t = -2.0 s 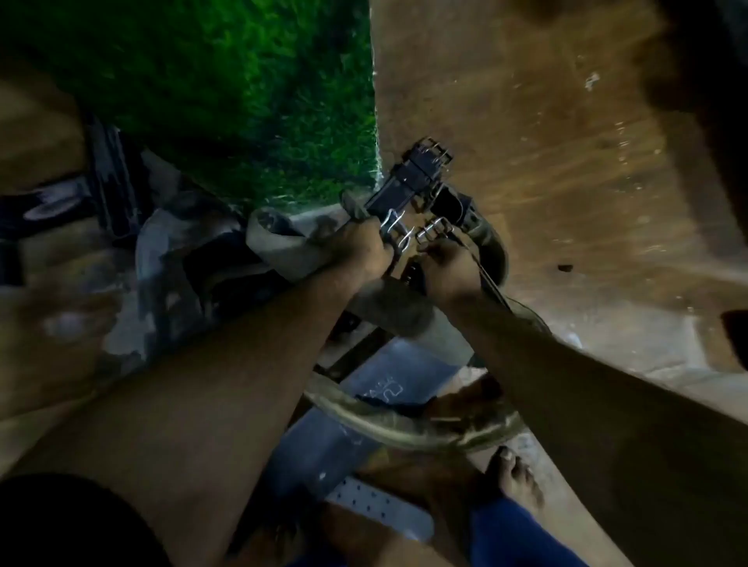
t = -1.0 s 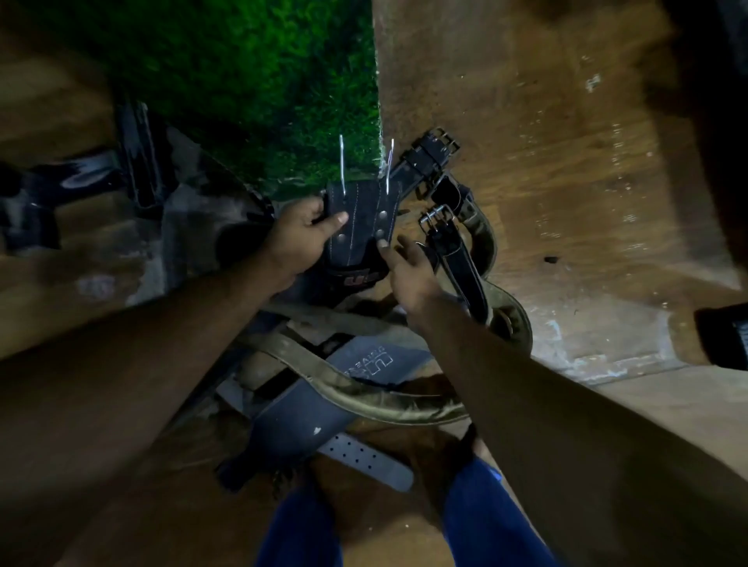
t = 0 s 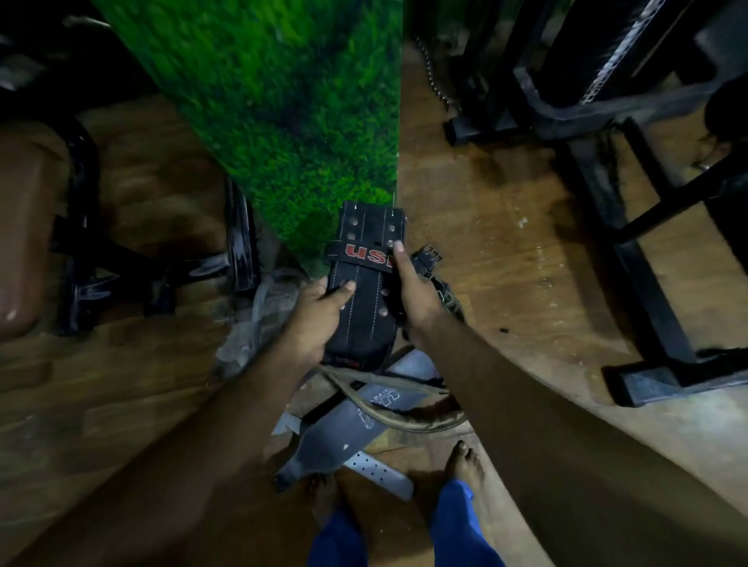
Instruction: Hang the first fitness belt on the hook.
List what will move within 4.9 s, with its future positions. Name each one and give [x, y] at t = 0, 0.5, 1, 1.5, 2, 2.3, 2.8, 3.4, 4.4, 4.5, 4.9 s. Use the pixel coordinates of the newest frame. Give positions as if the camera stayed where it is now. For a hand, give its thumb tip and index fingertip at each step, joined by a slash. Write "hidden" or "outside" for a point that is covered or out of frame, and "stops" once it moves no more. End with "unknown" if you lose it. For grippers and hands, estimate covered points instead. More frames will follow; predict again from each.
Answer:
wide black USI belt: [356, 339] [254, 297] hidden hidden hidden hidden hidden hidden hidden hidden hidden
left hand: [353, 283]/[362, 278] [149, 75]/[158, 40] unknown
right hand: [395, 241]/[380, 275] [210, 83]/[289, 197] unknown

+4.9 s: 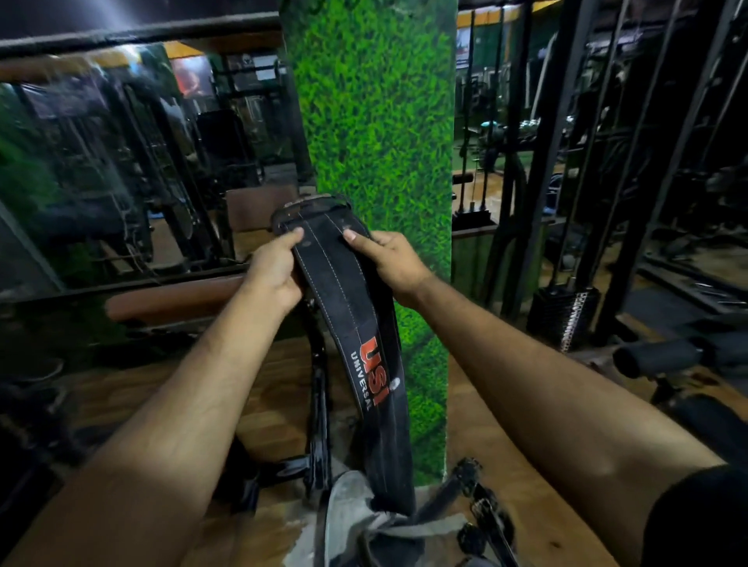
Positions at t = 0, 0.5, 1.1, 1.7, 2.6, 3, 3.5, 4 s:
wide black USI belt: [368, 348] [376, 366] [421, 305] [438, 256] [449, 187] [455, 206] [430, 232] [413, 253]
left hand: [309, 231]/[323, 231] [340, 283]/[340, 248] [408, 174]/[395, 155] [412, 64]/[418, 69] [432, 6]/[435, 25] [434, 57]/[440, 78] [433, 193]/[436, 191] [432, 320]/[431, 323]
right hand: [345, 239]/[342, 256] [378, 271]/[378, 254] [430, 154]/[422, 150] [447, 77]/[447, 73] [460, 4]/[455, 22] [494, 61]/[471, 107] [451, 186]/[445, 200] [444, 310]/[445, 320]

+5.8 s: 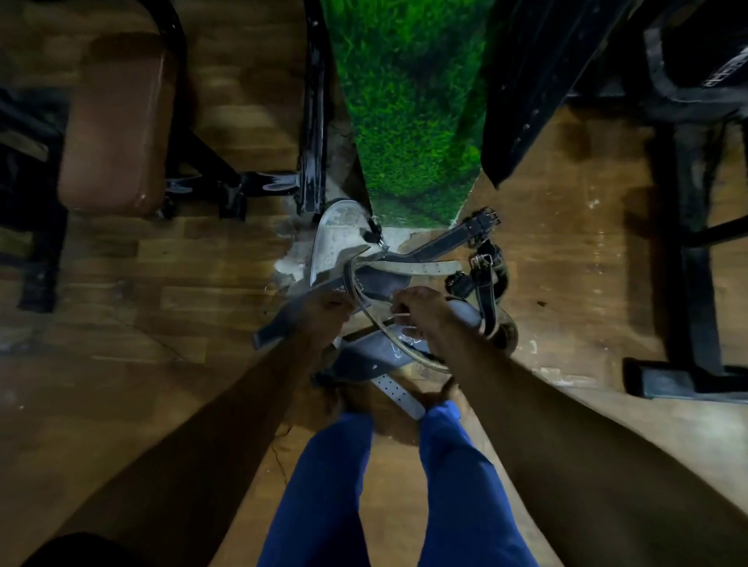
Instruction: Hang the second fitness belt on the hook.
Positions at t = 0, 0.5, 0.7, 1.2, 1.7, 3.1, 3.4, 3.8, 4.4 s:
plain black belt with white stitching: [318, 251] [318, 251] [318, 251] [316, 267] [310, 262] [386, 214] [438, 174] [457, 162] [558, 88]
right hand: [398, 295]/[392, 299] [327, 276]/[322, 278] [316, 279]/[318, 282] [309, 274]/[319, 271] [310, 282]/[312, 279] [388, 71]/[391, 84] [462, 36]/outside unknown

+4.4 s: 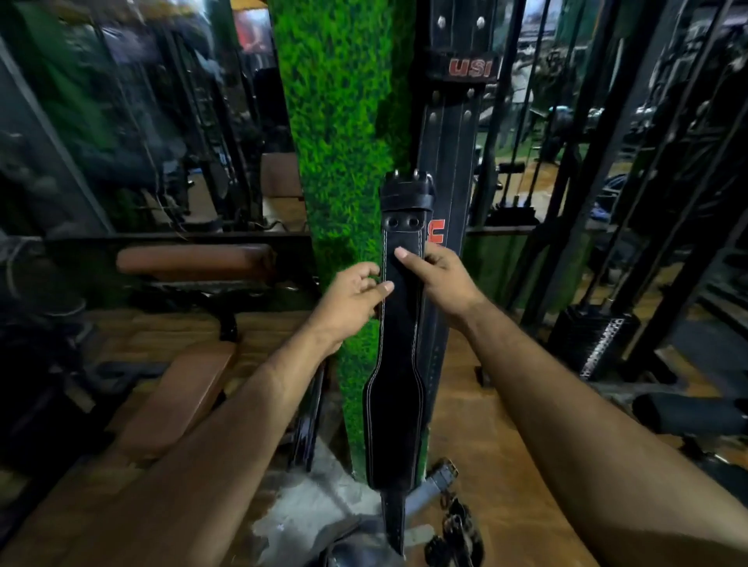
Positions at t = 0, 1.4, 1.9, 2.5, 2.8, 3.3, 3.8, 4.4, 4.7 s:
plain black belt with white stitching: [395, 392] [352, 326] [365, 330] [344, 325] [329, 314] [330, 316] [266, 384] [323, 349] [388, 317]
left hand: [391, 282]/[390, 280] [351, 265]/[340, 291] [338, 262]/[341, 242] [303, 105]/[321, 115] [245, 90]/[267, 108] [250, 107]/[264, 113] [302, 195]/[301, 173] [321, 131]/[330, 148] [355, 123]/[355, 129]
right hand: [397, 254]/[391, 257] [356, 142]/[356, 131] [359, 165]/[358, 156] [321, 295]/[328, 295] [301, 287]/[307, 282] [309, 308]/[329, 299] [306, 165]/[313, 189] [335, 145]/[340, 132] [359, 131]/[377, 107]

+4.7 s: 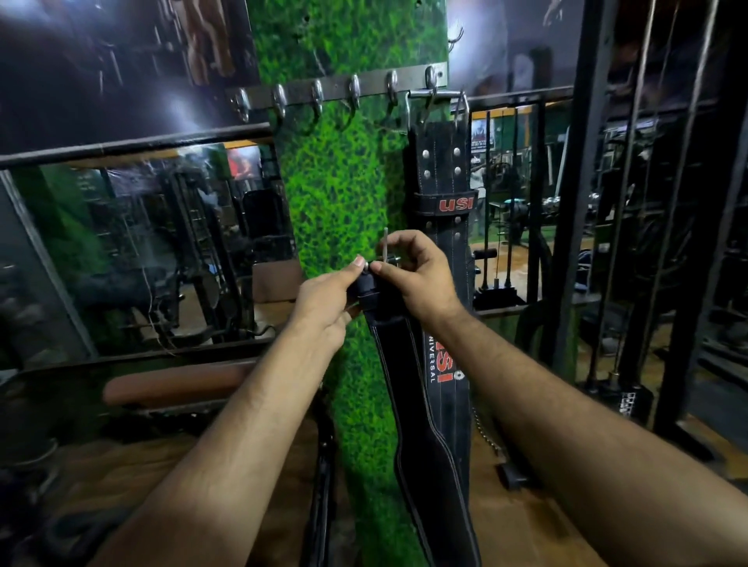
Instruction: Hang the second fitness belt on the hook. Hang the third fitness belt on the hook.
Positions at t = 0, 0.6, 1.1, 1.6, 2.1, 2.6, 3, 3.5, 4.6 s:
plain black belt with white stitching: [418, 444] [423, 368] [387, 324] [400, 318] [416, 335] [408, 345] [403, 339] [411, 377] [437, 523]
left hand: [367, 260]/[367, 265] [389, 182]/[387, 177] [379, 102]/[378, 110] [373, 114]/[378, 131] [400, 204]/[403, 204] [405, 333]/[405, 328] [410, 405]/[399, 416] [423, 498]/[407, 524] outside
right hand: [371, 267]/[385, 246] [399, 179]/[420, 184] [394, 108]/[394, 138] [401, 124]/[403, 141] [406, 211]/[402, 223] [414, 340]/[412, 331] [412, 416]/[414, 410] [416, 521]/[421, 515] outside

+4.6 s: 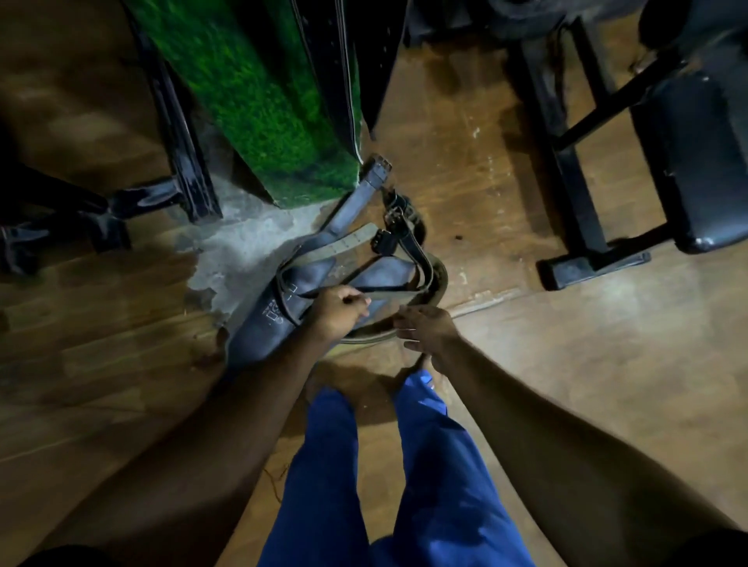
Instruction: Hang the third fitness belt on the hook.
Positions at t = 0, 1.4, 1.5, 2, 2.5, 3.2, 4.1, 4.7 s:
black belt with red star logo: [380, 296] [389, 271] [384, 267] [380, 275] [119, 347] hidden hidden hidden
left hand: [365, 303]/[368, 312] [366, 282]/[368, 278] [366, 270]/[360, 265] [362, 219]/[357, 237] [149, 54]/[141, 32] unknown
right hand: [402, 311]/[398, 316] [396, 278]/[395, 274] [390, 270]/[390, 267] [393, 210]/[387, 223] [214, 6]/[221, 91] unknown

